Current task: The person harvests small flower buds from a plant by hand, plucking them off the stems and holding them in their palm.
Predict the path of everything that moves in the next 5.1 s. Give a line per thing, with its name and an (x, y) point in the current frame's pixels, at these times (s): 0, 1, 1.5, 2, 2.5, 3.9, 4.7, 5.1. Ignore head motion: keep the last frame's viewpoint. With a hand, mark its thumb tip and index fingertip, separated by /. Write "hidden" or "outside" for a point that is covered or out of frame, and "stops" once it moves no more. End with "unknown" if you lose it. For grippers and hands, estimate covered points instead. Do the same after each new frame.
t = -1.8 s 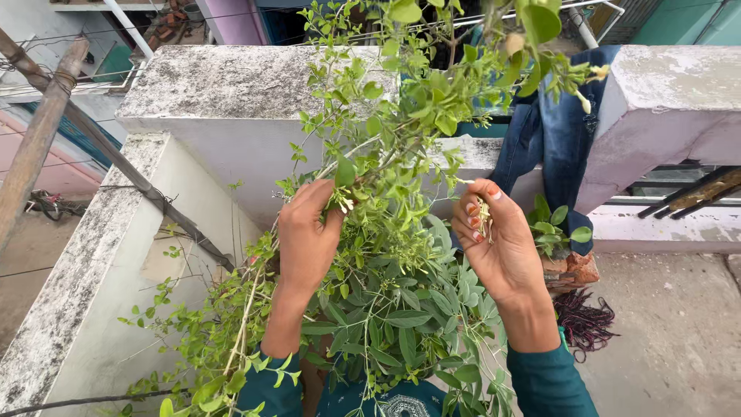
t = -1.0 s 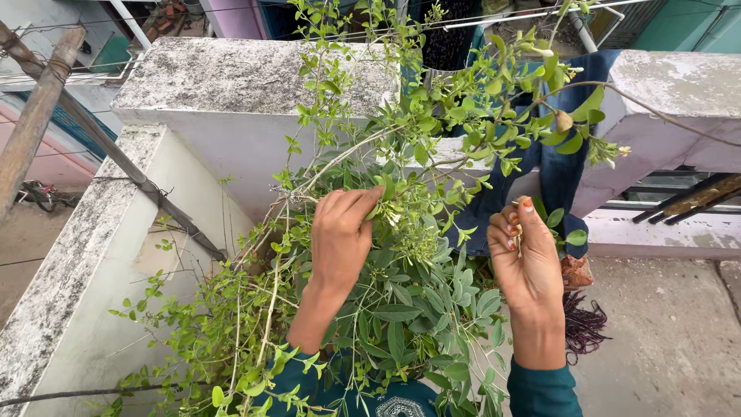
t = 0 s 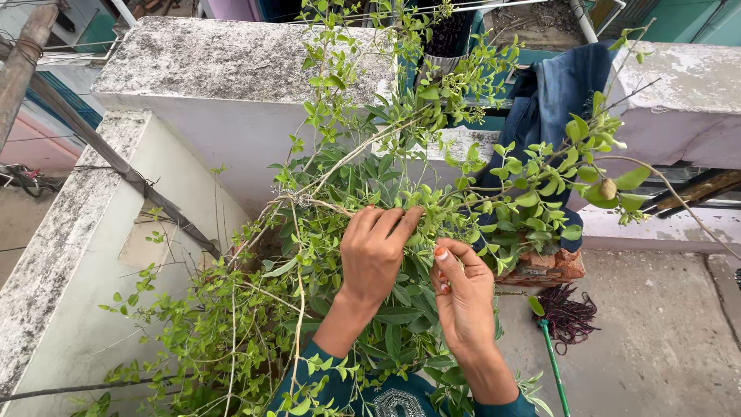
bunch of small white flower buds: (445, 281) (440, 279) (445, 288) (466, 295) (532, 303) (627, 303) (537, 270) (549, 268)
leafy jasmine branch with a long bare tip: (492, 199) (484, 198) (480, 198) (482, 191) (445, 227) (406, 245) (401, 244) (407, 239)
left hand: (404, 230)/(416, 207) (397, 229)/(409, 204) (396, 228)/(408, 204) (382, 227)/(403, 202) (363, 233)/(380, 216) (324, 233)/(341, 220) (322, 237)/(336, 223) (315, 233)/(336, 219)
right hand: (442, 254)/(440, 244) (435, 249)/(429, 252) (440, 260)/(434, 265) (474, 270)/(466, 275) (546, 283)/(538, 280) (666, 275)/(655, 273) (534, 236)/(523, 230) (548, 233)/(537, 234)

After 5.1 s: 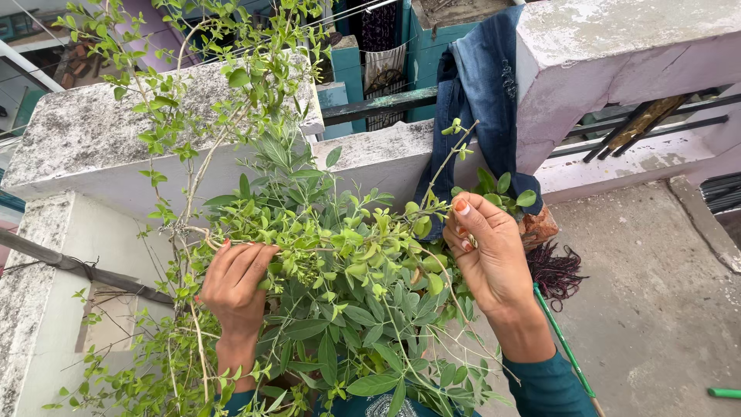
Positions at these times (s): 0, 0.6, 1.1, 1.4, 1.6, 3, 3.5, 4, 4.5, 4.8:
bunch of small white flower buds: (470, 237) (458, 234) (454, 241) (472, 241) (468, 239) (488, 256) (451, 303) (450, 303) (424, 278) (389, 258)
leafy jasmine branch with a long bare tip: (347, 243) (338, 252) (338, 253) (337, 251) (338, 251) (350, 258) (369, 240) (381, 237) (388, 197) (398, 202)
left hand: (255, 263)/(270, 244) (254, 261)/(266, 246) (255, 261)/(265, 248) (248, 267)/(262, 251) (249, 267)/(263, 251) (267, 269)/(275, 254) (288, 253)/(294, 238) (289, 258)/(296, 241) (277, 249)/(285, 227) (284, 253)/(292, 229)
right hand: (461, 205)/(453, 208) (455, 199)/(440, 199) (445, 213)/(438, 215) (461, 209)/(455, 207) (459, 209)/(448, 205) (485, 212)/(470, 217) (447, 283)/(441, 271) (449, 268)/(436, 267) (404, 250)/(394, 237) (376, 228)/(357, 226)

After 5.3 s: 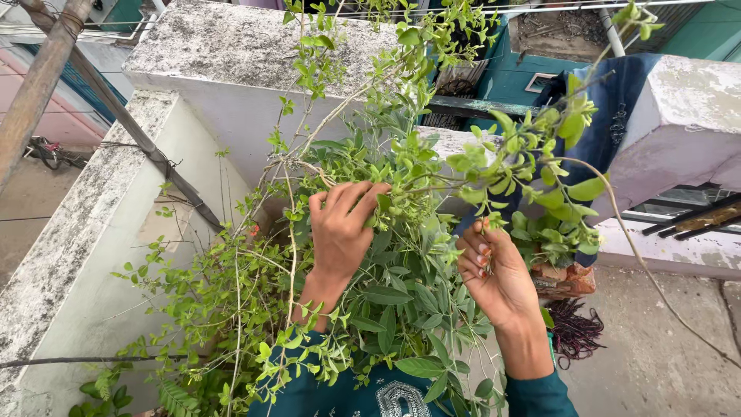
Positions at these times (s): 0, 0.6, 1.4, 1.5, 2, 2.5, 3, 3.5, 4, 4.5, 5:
bunch of small white flower buds: (489, 262) (431, 261) (414, 263) (410, 256) (374, 238) (399, 247) (439, 264) (459, 258) (480, 268) (573, 306) (573, 315)
leafy jasmine branch with a long bare tip: (469, 174) (473, 171) (325, 64) (219, 8) (244, 122) stops
forked leafy jasmine branch: (411, 49) (411, 49) (411, 49) (411, 49) (411, 49) (411, 49) outside outside outside (515, 180) (528, 219)
left hand: (370, 211)/(385, 187) (377, 212)/(391, 187) (301, 168)/(302, 141) (260, 135)/(245, 120) (165, 50)/outside (314, 65)/(263, 38) (314, 66)/(258, 28) (282, 77)/(253, 53) (304, 141)/(273, 117) (386, 252)/(380, 230) (391, 256)/(393, 249)
right hand: (488, 224)/(478, 232) (423, 227)/(408, 221) (403, 231)/(393, 217) (398, 224)/(389, 214) (366, 209)/(358, 203) (396, 220)/(387, 211) (445, 237)/(435, 230) (463, 231)/(454, 224) (482, 239)/(471, 232) (580, 264)/(567, 262) (570, 266)/(570, 255)

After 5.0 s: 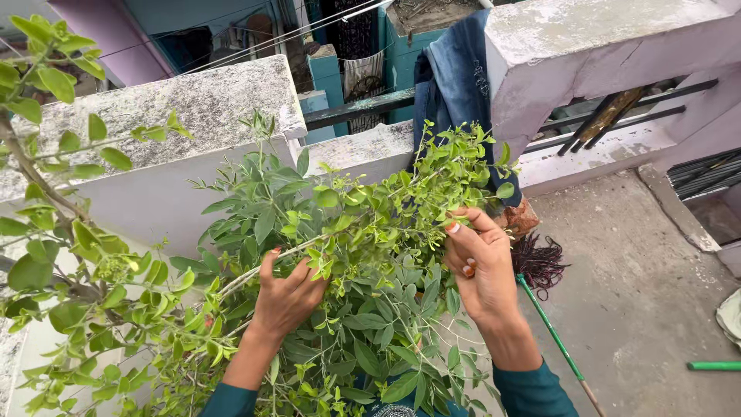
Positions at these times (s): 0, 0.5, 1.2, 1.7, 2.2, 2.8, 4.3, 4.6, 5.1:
bunch of small white flower buds: (472, 266) (466, 268) (465, 243) (462, 248) (438, 255) (480, 242) (525, 243) (544, 243) (449, 237)
forked leafy jasmine branch: (399, 203) (391, 204) (393, 204) (391, 205) (366, 186) (307, 142) (333, 167) (309, 149) (275, 136)
left hand: (323, 277)/(322, 271) (317, 277)/(316, 276) (316, 275)/(316, 268) (316, 273)/(318, 267) (299, 279)/(287, 268) (260, 269)/(237, 251) (284, 279)/(267, 262) (270, 273)/(253, 257) (247, 268)/(223, 249)
right hand: (453, 226)/(452, 217) (450, 230)/(447, 232) (438, 236)/(436, 225) (432, 240)/(430, 230) (407, 248)/(403, 245) (448, 226)/(446, 215) (528, 203)/(524, 193) (554, 205)/(548, 197) (450, 207)/(436, 207)

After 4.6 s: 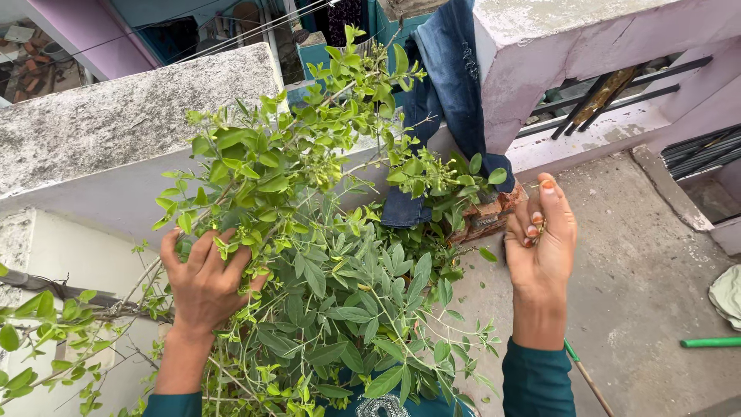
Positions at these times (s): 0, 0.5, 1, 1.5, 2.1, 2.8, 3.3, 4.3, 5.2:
bunch of small white flower buds: (538, 227) (443, 225) (430, 222) hidden hidden hidden hidden (408, 296) (454, 251)
forked leafy jasmine branch: (295, 139) (259, 126) (308, 160) (281, 129) (288, 167) (287, 174) (278, 180) (280, 181) (294, 189)
left hand: (263, 268)/(245, 253) (239, 264)/(213, 245) (266, 286)/(245, 273) (263, 264)/(226, 243) (344, 236)/(349, 196) (325, 229)/(331, 189) (333, 230)/(336, 196) (374, 243)/(375, 248) (384, 244)/(388, 231)
right hand: (548, 188)/(542, 180) (443, 195)/(429, 195) (430, 175)/(420, 190) (450, 192)/(448, 200) (414, 214)/(408, 210) (388, 226)/(381, 217) (386, 233)/(381, 233) (404, 256)/(388, 264) (421, 246)/(411, 233)

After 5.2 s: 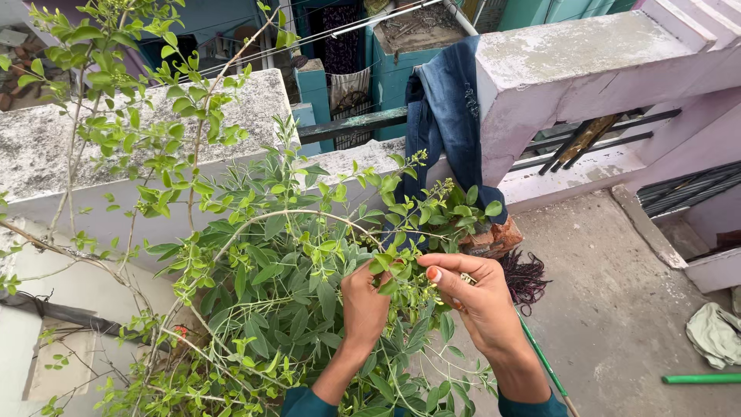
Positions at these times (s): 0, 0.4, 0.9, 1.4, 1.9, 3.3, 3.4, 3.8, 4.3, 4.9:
bunch of small white flower buds: (465, 279) (472, 292) (486, 296) (480, 293) (478, 296) (473, 309) (473, 307) (478, 305) (479, 322) (469, 310)
right hand: (433, 273)/(422, 260) (435, 294)/(427, 280) (453, 289)/(446, 282) (449, 287)/(443, 281) (436, 297)/(434, 282) (435, 314)/(431, 303) (437, 310)/(434, 301) (445, 302)/(443, 297) (469, 300)/(460, 300) (429, 312)/(432, 296)

